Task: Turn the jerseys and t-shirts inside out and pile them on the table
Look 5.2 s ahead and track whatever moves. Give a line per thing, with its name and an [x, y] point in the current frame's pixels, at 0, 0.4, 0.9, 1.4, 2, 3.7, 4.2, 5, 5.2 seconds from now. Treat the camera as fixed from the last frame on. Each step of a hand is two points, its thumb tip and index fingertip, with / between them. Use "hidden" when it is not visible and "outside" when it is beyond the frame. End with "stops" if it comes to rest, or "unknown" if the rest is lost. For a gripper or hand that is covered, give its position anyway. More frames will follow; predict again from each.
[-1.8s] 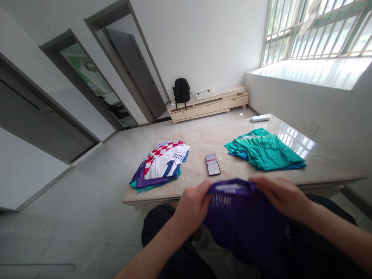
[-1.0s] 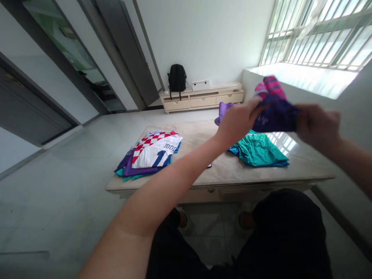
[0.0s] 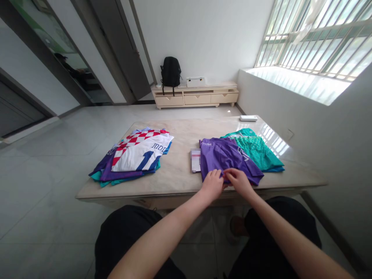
purple jersey with pink pattern: [228, 159] [226, 164] [216, 207] [207, 239] [197, 257] [247, 137] [255, 152] stops
left hand: [226, 181]/[224, 173] [217, 189]/[221, 185] [227, 267]/[232, 250] [186, 255]/[196, 265] [184, 234]/[194, 233] [247, 154]/[246, 148] [255, 174]/[255, 168] [146, 171]/[145, 167] [144, 169]/[146, 165]
right hand: [226, 171]/[225, 170] [226, 189]/[222, 192] [221, 226]/[219, 235] [217, 224]/[211, 225] [196, 270]/[192, 256] [261, 154]/[262, 146] [289, 156]/[280, 148] [246, 161]/[246, 158] [243, 162]/[240, 160]

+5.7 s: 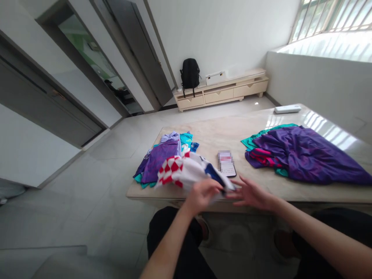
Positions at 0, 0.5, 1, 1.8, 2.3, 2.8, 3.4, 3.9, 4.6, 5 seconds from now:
white and red checkered jersey: [191, 172] [263, 239] [238, 197] [236, 198] [237, 198] [237, 202] [233, 209] [236, 210] [239, 201] [237, 204]
left hand: [208, 185]/[211, 184] [223, 185]/[227, 189] [228, 187]/[228, 192] [223, 189]/[224, 193] [234, 197]/[230, 197] [229, 190]/[226, 193] [223, 196]/[220, 197] [219, 208]/[212, 210] [214, 193]/[213, 196] [211, 191]/[212, 192]

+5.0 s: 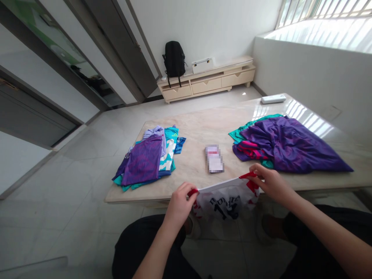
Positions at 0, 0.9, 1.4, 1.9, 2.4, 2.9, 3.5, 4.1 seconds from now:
white and red checkered jersey: [226, 201] [255, 271] [247, 257] [222, 213] [222, 214] [222, 206] [227, 198] [247, 234]
left hand: [197, 194]/[199, 194] [206, 262]/[207, 264] [229, 214]/[227, 216] [221, 190]/[220, 192] [223, 192]/[221, 191] [220, 189]/[215, 179] [221, 193]/[226, 190] [213, 229]/[225, 218]
right hand: [249, 176]/[251, 175] [294, 234]/[277, 221] [238, 222]/[235, 218] [224, 202]/[223, 199] [224, 201]/[225, 199] [223, 192]/[222, 190] [237, 185]/[237, 183] [269, 216]/[259, 221]

